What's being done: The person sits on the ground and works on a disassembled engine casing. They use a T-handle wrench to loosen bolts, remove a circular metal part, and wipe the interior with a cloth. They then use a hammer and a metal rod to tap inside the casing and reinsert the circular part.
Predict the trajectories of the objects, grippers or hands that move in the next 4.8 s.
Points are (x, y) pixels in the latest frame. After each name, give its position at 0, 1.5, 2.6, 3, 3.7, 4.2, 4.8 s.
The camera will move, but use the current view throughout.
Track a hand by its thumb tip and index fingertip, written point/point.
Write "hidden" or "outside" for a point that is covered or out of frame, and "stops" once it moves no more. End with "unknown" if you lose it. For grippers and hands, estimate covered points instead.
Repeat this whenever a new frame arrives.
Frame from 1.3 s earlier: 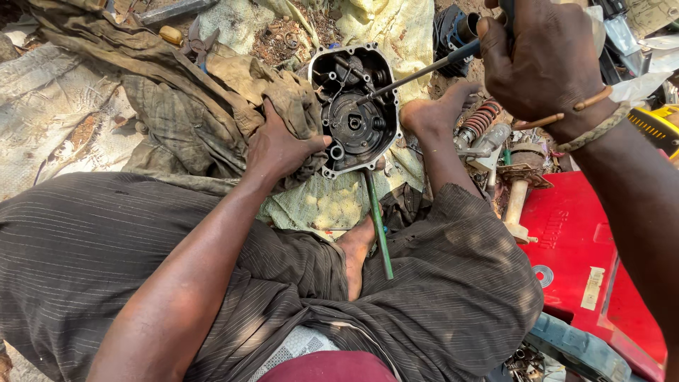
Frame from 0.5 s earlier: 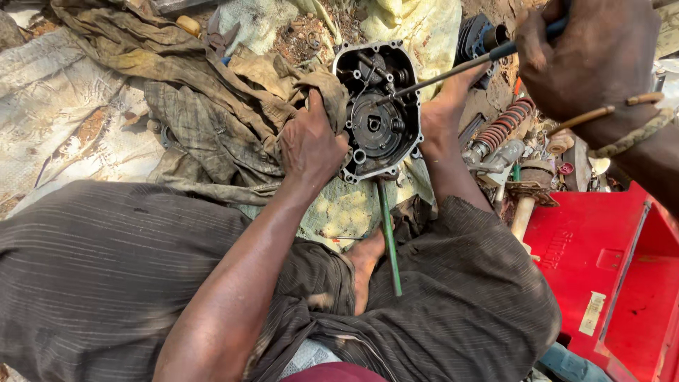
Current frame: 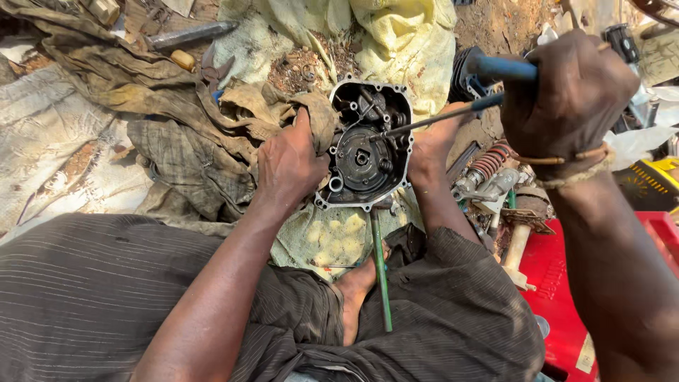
blue T-handle wrench: (488, 101) (490, 183) (489, 165) (483, 163) (449, 148) (413, 147) (462, 112)
dirty brown cloth: (217, 133) (211, 136) (202, 129) (204, 125) (211, 131) (205, 128) (189, 128)
open metal engine casing: (367, 143) (360, 137) (359, 134) (361, 127) stops
left hand: (322, 147)/(305, 109) (318, 150)/(292, 112) (314, 148)/(295, 116) (315, 146)/(290, 102) (319, 147)/(298, 113) (312, 140)/(302, 113) (322, 143)/(293, 109)
right hand: (505, 56)/(548, 72) (501, 159)/(529, 144) (512, 155)/(536, 161) (500, 151)/(524, 156) (451, 135)/(475, 137) (415, 149)/(456, 149) (516, 121)/(498, 63)

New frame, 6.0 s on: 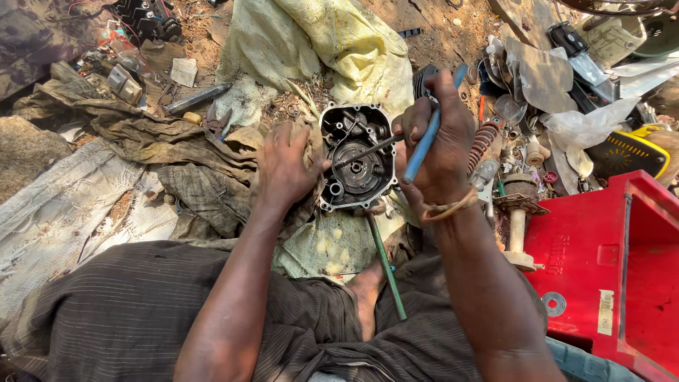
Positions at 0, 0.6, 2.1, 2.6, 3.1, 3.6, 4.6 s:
blue T-handle wrench: (424, 138) (403, 100) (357, 105) (359, 93) (363, 90) (372, 142) (387, 130)
left hand: (333, 169)/(309, 130) (318, 163)/(295, 136) (320, 166)/(304, 135) stops
right hand: (423, 93)/(403, 87) (390, 104)/(382, 75) (416, 95)/(400, 70) (360, 103)/(355, 75) (366, 130)/(350, 109) (376, 146)/(364, 131) (403, 126)/(386, 111)

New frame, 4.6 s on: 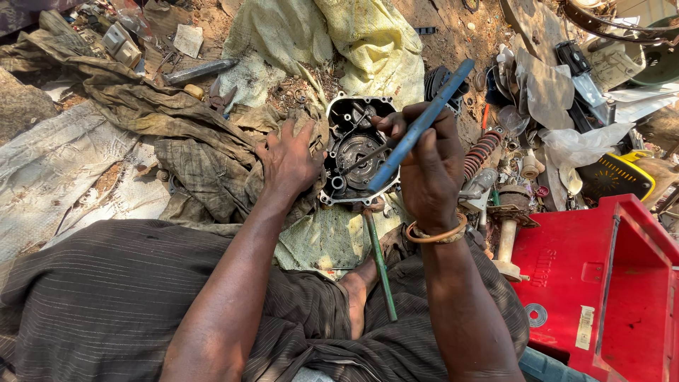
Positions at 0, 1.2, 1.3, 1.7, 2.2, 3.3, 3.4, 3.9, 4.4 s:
blue T-handle wrench: (414, 133) (480, 114) (483, 115) (483, 113) (470, 103) (437, 82) (447, 76) (442, 64) (467, 95)
right hand: (433, 131)/(414, 112) (498, 93)/(486, 99) (501, 94)/(488, 99) (513, 95)/(495, 103) (475, 93)/(467, 91) (444, 87)/(445, 64) (451, 78)/(446, 60) (439, 70)/(440, 45) (484, 75)/(492, 66)

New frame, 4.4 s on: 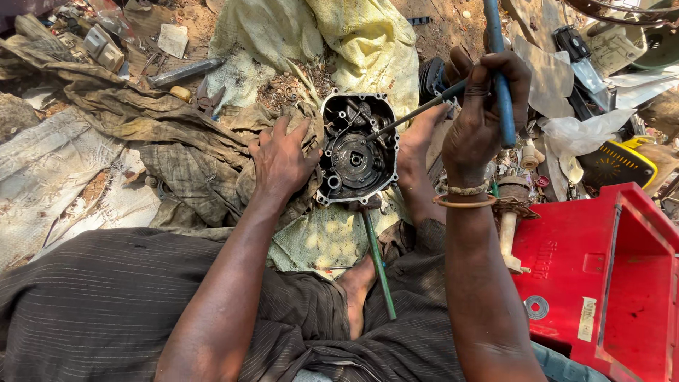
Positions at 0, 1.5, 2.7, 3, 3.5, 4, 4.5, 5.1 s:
blue T-handle wrench: (458, 89) (467, 97) (455, 83) (461, 87) (457, 80) (486, 103) (478, 149) (460, 153)
right hand: (475, 68)/(483, 58) (459, 80)/(445, 72) (439, 86)/(452, 65) (444, 86)/(457, 67) (440, 94)/(455, 70) (483, 95)/(487, 87) (468, 143)/(473, 132) (508, 153)/(475, 133)

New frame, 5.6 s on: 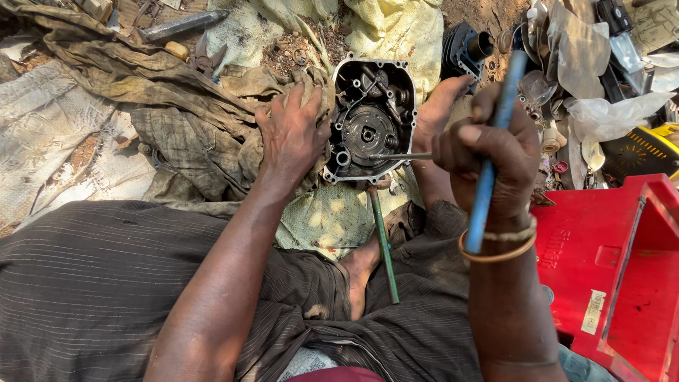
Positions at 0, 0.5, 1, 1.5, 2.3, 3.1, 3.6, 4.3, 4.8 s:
blue T-handle wrench: (486, 159) (472, 149) (491, 161) (451, 145) (332, 245) (479, 239) (492, 207) (502, 160) (432, 185)
right hand: (475, 135)/(477, 134) (430, 125)/(443, 101) (494, 83)/(459, 71) (409, 110)/(433, 81) (321, 276)/(326, 254) (473, 247)/(470, 224) (489, 209)/(479, 199) (521, 158)/(508, 158) (432, 195)/(447, 183)

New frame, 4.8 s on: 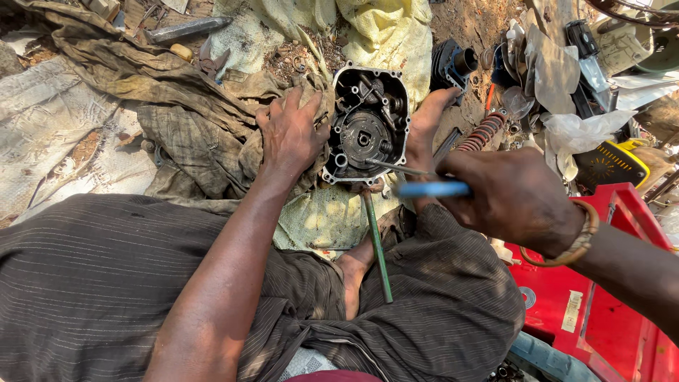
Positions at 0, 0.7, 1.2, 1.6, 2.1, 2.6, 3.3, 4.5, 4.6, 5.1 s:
blue T-handle wrench: (435, 186) (455, 143) (469, 151) (442, 142) (441, 138) (488, 119) (452, 142) (441, 135) (444, 147) (460, 113)
right hand: (435, 195)/(449, 184) (517, 147)/(470, 146) (464, 121)/(445, 130) (458, 139)/(425, 110) (462, 133)/(448, 120) (470, 98)/(453, 107) (427, 128)/(440, 118) (405, 124)/(402, 125) (394, 135)/(395, 138) (540, 140)/(495, 145)

